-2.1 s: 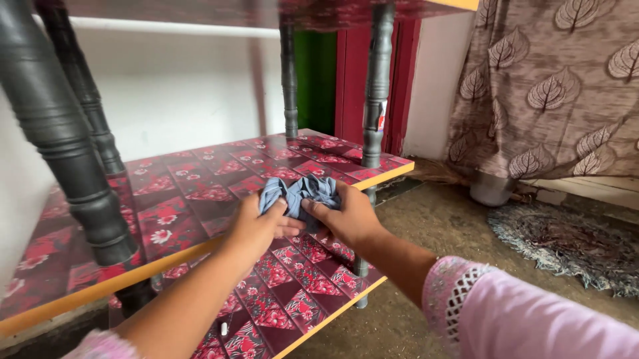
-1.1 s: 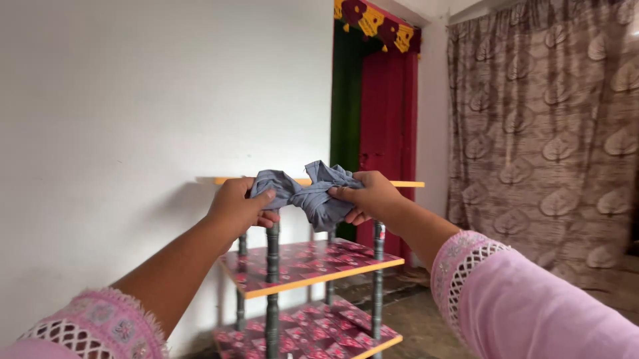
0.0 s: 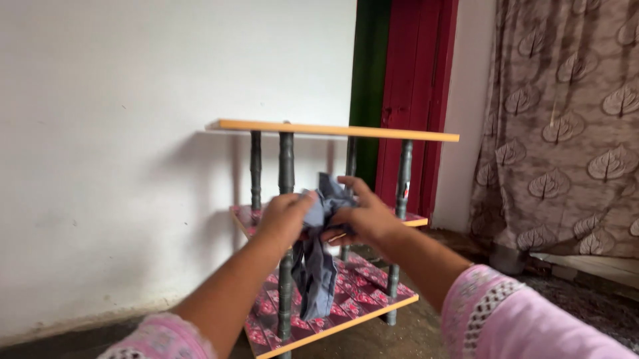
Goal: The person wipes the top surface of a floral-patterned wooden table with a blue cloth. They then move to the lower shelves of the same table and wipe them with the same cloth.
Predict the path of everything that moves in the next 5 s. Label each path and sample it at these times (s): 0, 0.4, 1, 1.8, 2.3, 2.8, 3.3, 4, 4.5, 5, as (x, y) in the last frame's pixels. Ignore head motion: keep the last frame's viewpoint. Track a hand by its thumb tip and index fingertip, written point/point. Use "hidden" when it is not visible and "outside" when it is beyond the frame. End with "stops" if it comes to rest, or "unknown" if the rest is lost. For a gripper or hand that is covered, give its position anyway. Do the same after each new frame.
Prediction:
blue cloth: (318, 234) (329, 288) (268, 345) (227, 352) (252, 350) (245, 358) outside (253, 336) outside outside
left hand: (309, 194)/(311, 205) (322, 261)/(322, 262) (251, 355)/(249, 337) outside outside outside outside outside outside outside
right hand: (336, 217)/(337, 188) (343, 271)/(338, 274) (278, 337)/(267, 346) outside/(229, 358) outside/(244, 358) outside outside outside/(250, 343) outside outside

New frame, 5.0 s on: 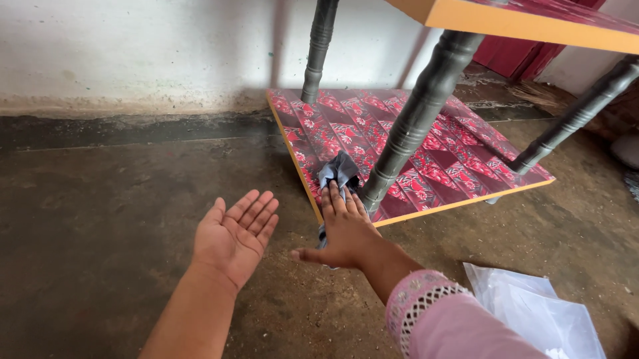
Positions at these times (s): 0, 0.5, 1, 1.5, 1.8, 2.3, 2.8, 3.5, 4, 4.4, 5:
blue cloth: (338, 177) (330, 150) (340, 178) (426, 219) (594, 165) outside outside outside outside (612, 270) (470, 265)
left hand: (218, 199)/(258, 192) (222, 203)/(258, 193) (227, 197)/(261, 190) (314, 170)/(342, 172) (466, 138)/(456, 144) outside outside (621, 149)/(597, 153) (632, 186)/(629, 189) (565, 199)/(555, 185) (356, 183)/(352, 176)
right hand: (296, 258)/(328, 190) (285, 211)/(320, 156) (335, 240)/(326, 191) (429, 211)/(423, 189) outside/(598, 108) unknown

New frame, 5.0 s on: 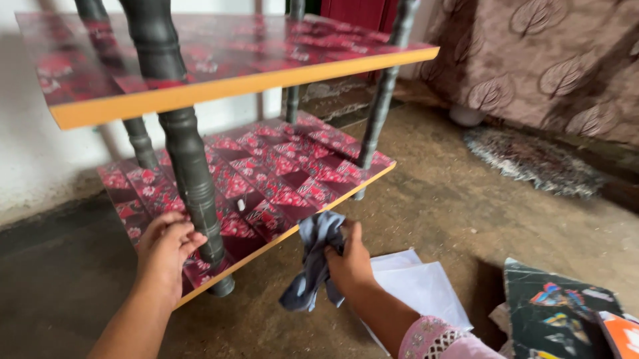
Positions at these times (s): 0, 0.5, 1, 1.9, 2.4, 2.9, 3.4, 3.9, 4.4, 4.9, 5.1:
blue cloth: (316, 257) (273, 206) (308, 191) (249, 234) (192, 265) (186, 231) (222, 195) (232, 205) (167, 181) (238, 191) (225, 187)
small white chalk piece: (241, 204) (241, 204) (286, 165) (282, 156) stops
left hand: (189, 223)/(188, 217) (182, 219)/(198, 216) (152, 210)/(191, 203) (133, 218)/(178, 206) (165, 221)/(191, 228) (179, 239)/(177, 231) (192, 223)/(187, 202) (199, 229)/(209, 215) (184, 198)/(173, 180) (200, 207)/(208, 202) (189, 192)/(195, 183)
right hand: (330, 247)/(343, 223) (265, 244)/(275, 212) (288, 220)/(292, 204) (235, 281)/(220, 244) (190, 250)/(197, 222) (240, 253)/(247, 222) (240, 241)/(243, 224) (239, 245)/(241, 224) (241, 244)/(241, 223) (243, 240)/(242, 219) (243, 239)/(241, 218)

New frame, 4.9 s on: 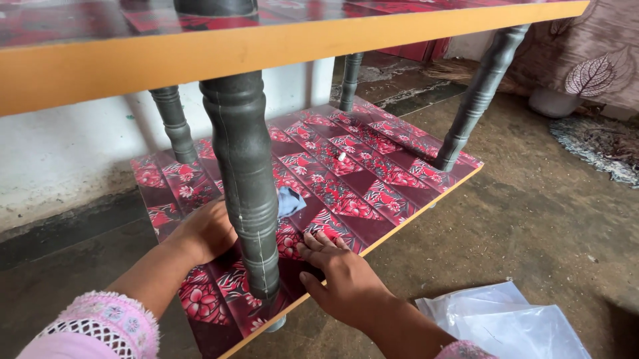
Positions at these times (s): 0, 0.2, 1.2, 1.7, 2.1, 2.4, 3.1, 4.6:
blue cloth: (288, 202) (272, 198) (193, 174) (211, 212) (278, 254) (242, 294) (384, 290) (283, 140)
left hand: (241, 222)/(250, 216) (228, 202)/(234, 191) (189, 198)/(187, 182) (209, 220)/(211, 207) (235, 288)/(247, 266) (245, 305)/(244, 295) (363, 277)/(351, 253) (300, 165)/(281, 145)
right hand: (306, 276)/(301, 246) (305, 276)/(300, 244) (301, 273)/(296, 241) (301, 277)/(296, 244) (307, 302)/(299, 266) (329, 334)/(315, 281) (401, 265)/(403, 259) (384, 211)/(385, 185)

